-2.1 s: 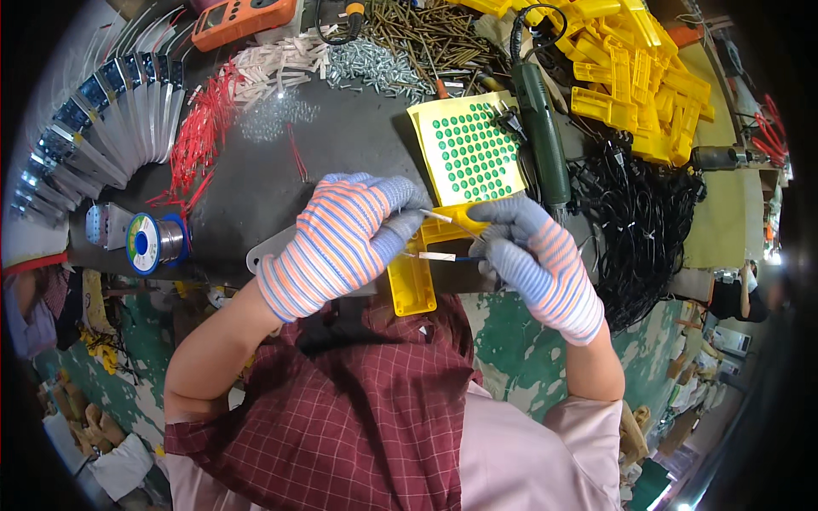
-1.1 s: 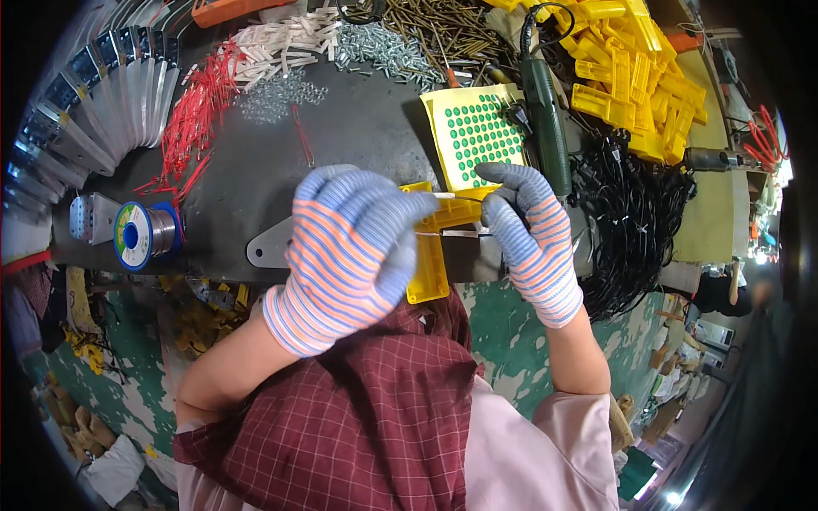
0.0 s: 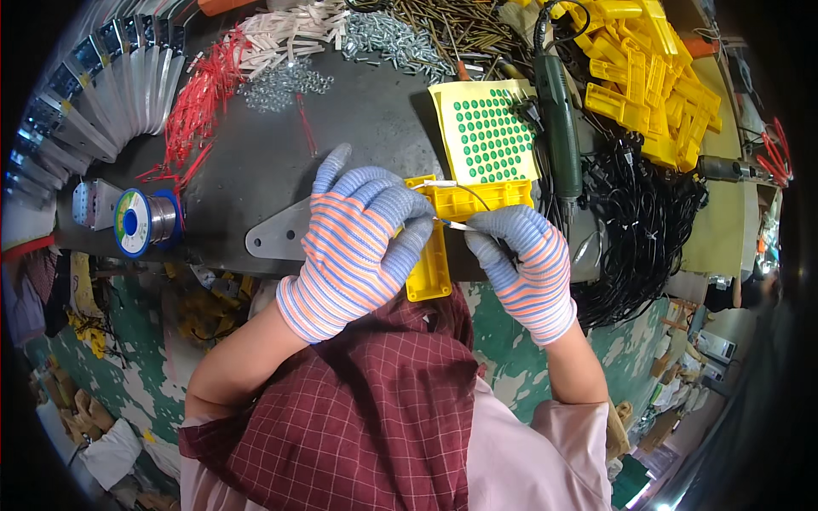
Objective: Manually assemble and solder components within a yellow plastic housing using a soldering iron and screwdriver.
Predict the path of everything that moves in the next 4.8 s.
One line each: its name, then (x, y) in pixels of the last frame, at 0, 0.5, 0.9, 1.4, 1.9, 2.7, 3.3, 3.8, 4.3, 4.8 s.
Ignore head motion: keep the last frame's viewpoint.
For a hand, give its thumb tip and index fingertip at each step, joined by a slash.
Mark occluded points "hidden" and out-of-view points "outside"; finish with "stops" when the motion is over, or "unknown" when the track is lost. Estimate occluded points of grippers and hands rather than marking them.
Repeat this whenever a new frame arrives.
yellow housing base with metal heating plate: (429, 243) (429, 243) (424, 241) (406, 229) (414, 230) (418, 231) (418, 232) (422, 232) (424, 262) (424, 262)
small green and orange screwdriver: (461, 69) (461, 69) (461, 69) (461, 69) (461, 69) (461, 69) (620, 25) (491, 213) (484, 147) (474, 92)
blue wire with white sleeve: (458, 226) (441, 231) (435, 243) hidden hidden hidden (434, 244) stops
left hand: (414, 227)/(418, 213) (403, 230)/(418, 202) (413, 204)/(413, 181) (417, 197)/(411, 181) (417, 189)/(410, 178) (413, 188)/(405, 166) (411, 185)/(398, 165) (417, 188)/(405, 168) (464, 180)/(465, 140) (575, 234)/(624, 187)
right hand: (472, 240)/(476, 225) (461, 242)/(466, 228) (462, 259)/(467, 243) (421, 236)/(438, 228) (429, 232)/(450, 220) (436, 234)/(448, 220) (611, 39)/(584, 24) (523, 234)/(506, 211) (502, 230)/(503, 222) (481, 236)/(466, 216)

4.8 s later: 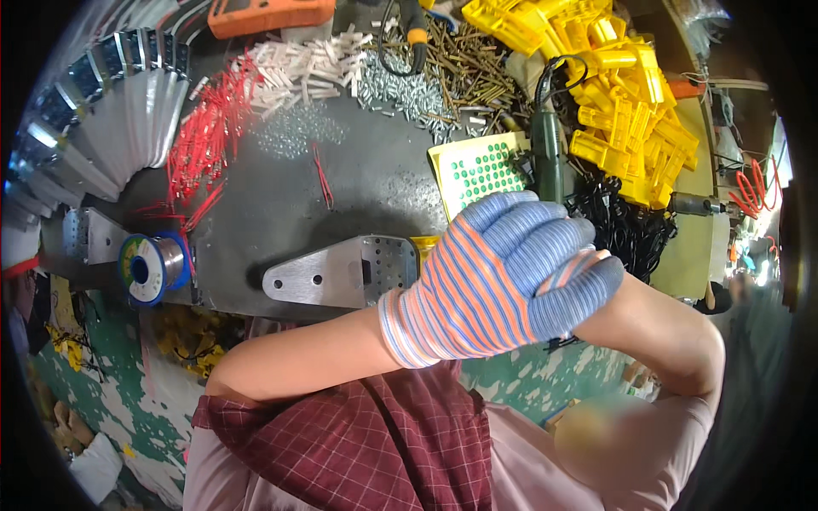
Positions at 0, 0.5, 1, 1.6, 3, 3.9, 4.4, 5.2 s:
yellow housing base with metal heating plate: (412, 266) (435, 279) (420, 278) (357, 267) (353, 244) (352, 260) (362, 256) (353, 263)
yellow housing cover: hidden hidden hidden hidden hidden hidden (666, 151) (402, 274)
small green and orange screwdriver: (485, 150) (478, 104) (460, 106) stops
black power cord: (528, 311) (528, 311) (513, 320) (481, 250) (511, 262) (522, 256) stops
left hand: (568, 298)/(611, 271) (407, 293)/(409, 226) (391, 296)/(392, 231) (329, 291)/(329, 220) (369, 297)/(368, 285) (348, 284)/(379, 241) (355, 278)/(390, 237) (359, 266)/(368, 223)
right hand: (502, 305)/(489, 287) (500, 133)/(499, 95) (506, 323)/(508, 305) (486, 242)/(476, 231) (394, 265)/(410, 248) (624, 140)/(603, 110) (634, 150)/(646, 140) (422, 259)/(421, 213)

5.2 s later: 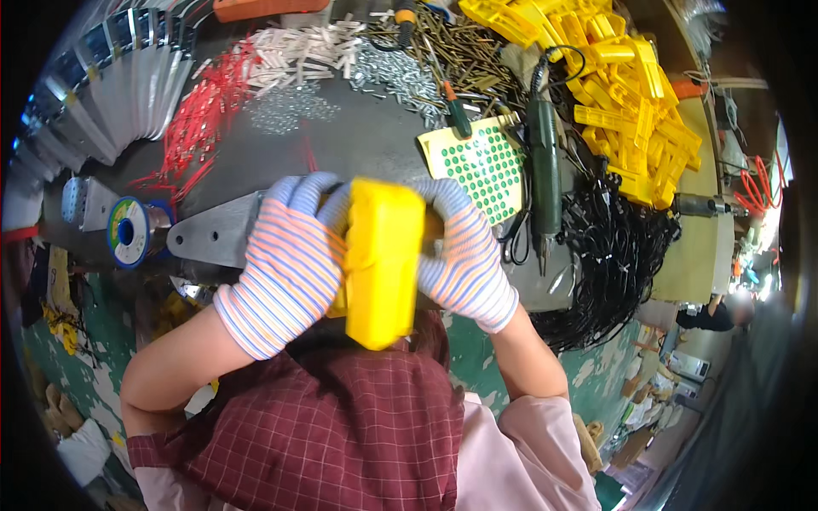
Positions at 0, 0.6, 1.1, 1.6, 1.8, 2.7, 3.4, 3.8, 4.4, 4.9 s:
yellow housing base with metal heating plate: (335, 243) (314, 190) (321, 213) (325, 199) (330, 219) (334, 225) (334, 225) (334, 225) (334, 225) (336, 207)
yellow housing cover: (383, 255) (364, 225) (362, 219) (374, 214) (379, 218) (379, 237) stops
left hand: (341, 247)/(352, 203) (332, 288)/(363, 248) (338, 274)/(386, 243) (370, 293)/(401, 271) (391, 305)/(412, 277) (347, 91)/(351, 72) (342, 91)/(340, 83) (341, 209)/(347, 186) (343, 326)/(356, 313) (373, 329)/(361, 308)
right hand: (404, 239)/(405, 193) (394, 228)/(392, 175) (385, 216)/(392, 176) (403, 212)/(406, 184) (412, 229)/(415, 197) (392, 107)/(407, 94) (407, 135)/(402, 118) (408, 324)/(403, 306) (417, 307)/(428, 283) (373, 193)/(393, 190)

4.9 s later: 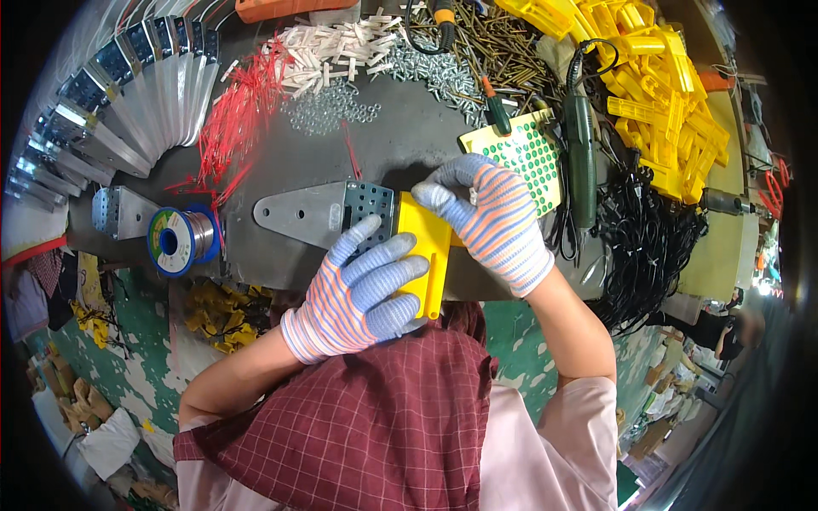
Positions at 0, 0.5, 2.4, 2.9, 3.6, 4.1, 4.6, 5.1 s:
yellow housing base with metal heating plate: (381, 207) (397, 225) (355, 217) (354, 217) (391, 241) stops
yellow housing cover: (428, 238) (432, 238) (475, 219) (477, 217) (411, 243) stops
long brass screw: hidden hidden hidden hidden (548, 159) (460, 278) (434, 253) (434, 247)
left hand: (417, 322)/(407, 305) (415, 190)/(412, 161) (475, 235)/(490, 198) (476, 235)/(488, 196) (444, 139)/(434, 133) (432, 134)/(451, 121) (450, 195)/(470, 181) (458, 188)/(475, 177)
right hand: (417, 193)/(435, 188) (457, 117)/(462, 98) (519, 89)/(505, 73) (559, 71)/(569, 59) (573, 161)/(578, 150) (465, 288)/(479, 270) (452, 275)/(452, 255) (442, 259)/(455, 242)

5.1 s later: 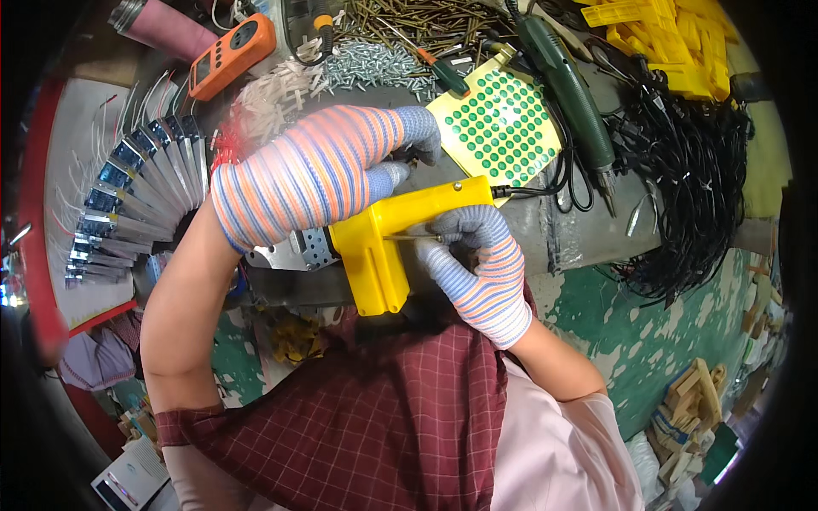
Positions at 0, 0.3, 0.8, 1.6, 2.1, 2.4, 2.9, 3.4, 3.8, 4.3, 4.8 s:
yellow housing base with metal heating plate: (322, 244) (322, 244) (334, 271) (331, 263) (293, 259) (300, 248) (306, 247) (306, 248) stops
yellow housing cover: (372, 239) (372, 239) (366, 262) (355, 245) (410, 212) (418, 196) (426, 199) stops
dark green electric screwdriver: (566, 92) (566, 92) (566, 92) (566, 92) (566, 92) (566, 92) (565, 84) (598, 120) (492, 115) (614, 165) (603, 193)
long brass screw: (412, 238) (404, 233) (396, 221) hidden hidden hidden hidden hidden hidden hidden hidden
left hand: (400, 172)/(421, 155) (394, 176)/(412, 159) (396, 199)/(392, 180) (325, 195)/(314, 193) (417, 216)/(405, 173) (422, 215)/(409, 174) (427, 224)/(413, 177) (434, 225)/(417, 177) (431, 232)/(412, 187) (435, 223)/(423, 190) (435, 221)/(418, 184)
right hand: (423, 248)/(434, 226) (421, 246)/(432, 226) (407, 233)/(412, 215) (373, 313)/(385, 255) (397, 304)/(401, 262) (434, 110)/(420, 79) (565, 114)/(586, 76) (555, 157)/(496, 85) (432, 202)/(397, 95) (533, 180)/(502, 176) (511, 204)/(499, 29)

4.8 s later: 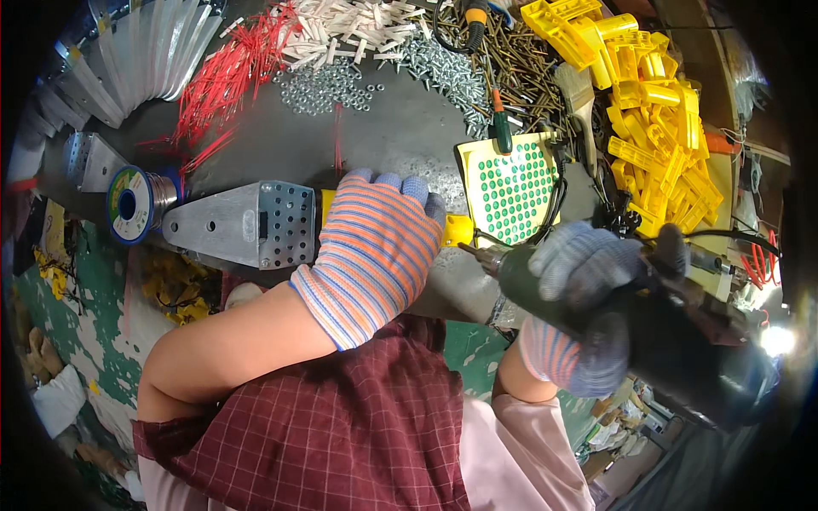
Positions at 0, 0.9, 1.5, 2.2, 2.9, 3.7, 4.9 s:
yellow housing base with metal heating plate: (304, 225) (253, 216) (332, 222) (322, 154) (338, 178) (352, 172) (360, 250)
yellow housing cover: (450, 230) (405, 242) (374, 234) (385, 183) (385, 189) (389, 185) (405, 265)
dark green electric screwdriver: (639, 326) (633, 376) (425, 222) (553, 480) (496, 421) (398, 454) (564, 256)
left hand: (428, 246)/(431, 205) (374, 281)/(390, 247) (357, 313)/(362, 293) (371, 269)/(388, 222) (342, 202)/(342, 136) (344, 208)/(348, 130) (369, 291)/(376, 214)
right hand: (604, 313)/(636, 189) (577, 386)/(579, 269) (304, 255)/(346, 146) (530, 478)/(630, 331) (452, 382)/(482, 266) (351, 420)/(375, 334) (628, 259)/(610, 223)

